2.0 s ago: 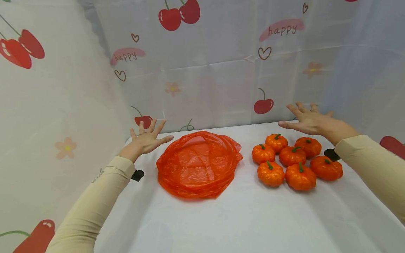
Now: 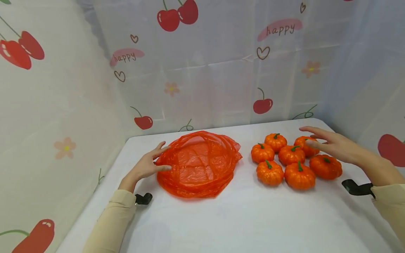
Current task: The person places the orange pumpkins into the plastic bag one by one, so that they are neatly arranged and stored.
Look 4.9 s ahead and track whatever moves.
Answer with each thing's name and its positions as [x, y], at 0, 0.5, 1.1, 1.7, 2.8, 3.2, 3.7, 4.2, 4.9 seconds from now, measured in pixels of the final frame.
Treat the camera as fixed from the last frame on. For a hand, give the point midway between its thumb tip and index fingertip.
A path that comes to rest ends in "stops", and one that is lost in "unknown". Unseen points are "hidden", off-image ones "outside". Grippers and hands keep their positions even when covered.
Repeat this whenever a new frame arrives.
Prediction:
small orange pumpkin: [326, 167] [326, 167] [326, 167] [325, 167] [303, 145] [284, 141] [269, 138] [247, 138] [219, 137]
left hand: [173, 157] [172, 165] [170, 170] stops
right hand: [305, 136] [316, 149] [322, 158] [326, 166] [304, 143] [285, 139] [269, 135] [246, 136] [219, 136]

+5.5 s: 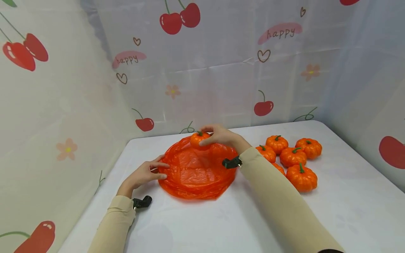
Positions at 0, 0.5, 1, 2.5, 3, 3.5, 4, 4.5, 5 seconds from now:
small orange pumpkin: [201, 141] [190, 143] [186, 148] [180, 155] stops
right hand: [200, 140] [189, 143] [185, 149] [182, 150] [189, 149] [201, 152] [217, 157] [237, 162] [259, 163]

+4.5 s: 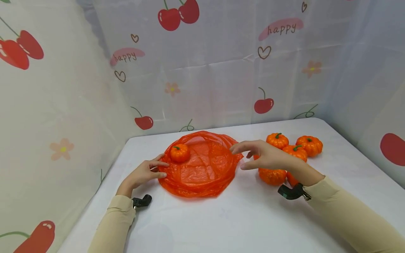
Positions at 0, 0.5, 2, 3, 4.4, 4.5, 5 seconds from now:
small orange pumpkin: [295, 179] [295, 179] [295, 179] [304, 181] [274, 150] [269, 150] [252, 145]
right hand: [237, 161] [259, 162] [299, 165] [307, 177] [275, 149] [271, 148] [253, 143]

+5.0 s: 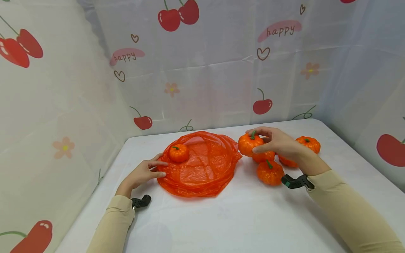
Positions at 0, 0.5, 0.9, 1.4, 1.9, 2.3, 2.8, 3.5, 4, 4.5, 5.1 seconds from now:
small orange pumpkin: [251, 145] [230, 142] [215, 143] [203, 141] [199, 144] stops
right hand: [251, 144] [232, 143] [216, 143] [203, 141] [198, 143] [198, 145] [197, 146] [201, 143] [206, 146] [217, 154] [245, 154]

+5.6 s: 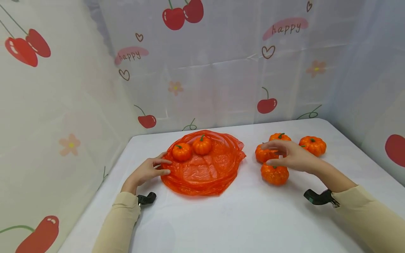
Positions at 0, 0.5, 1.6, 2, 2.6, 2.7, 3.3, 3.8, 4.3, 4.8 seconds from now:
small orange pumpkin: [275, 174] [275, 174] [273, 175] [271, 171] [262, 163] [258, 160] [242, 150] [229, 143] [220, 139] [218, 140]
right hand: [266, 156] [272, 161] [277, 174] [275, 169] [267, 162] [263, 160] [245, 148] [231, 143] [222, 138] [219, 137]

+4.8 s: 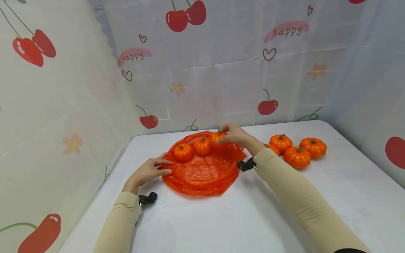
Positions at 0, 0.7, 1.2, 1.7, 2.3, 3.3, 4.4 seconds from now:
right hand: [221, 138] [221, 144] [222, 143] [228, 142] [240, 148] [285, 143] [313, 142]

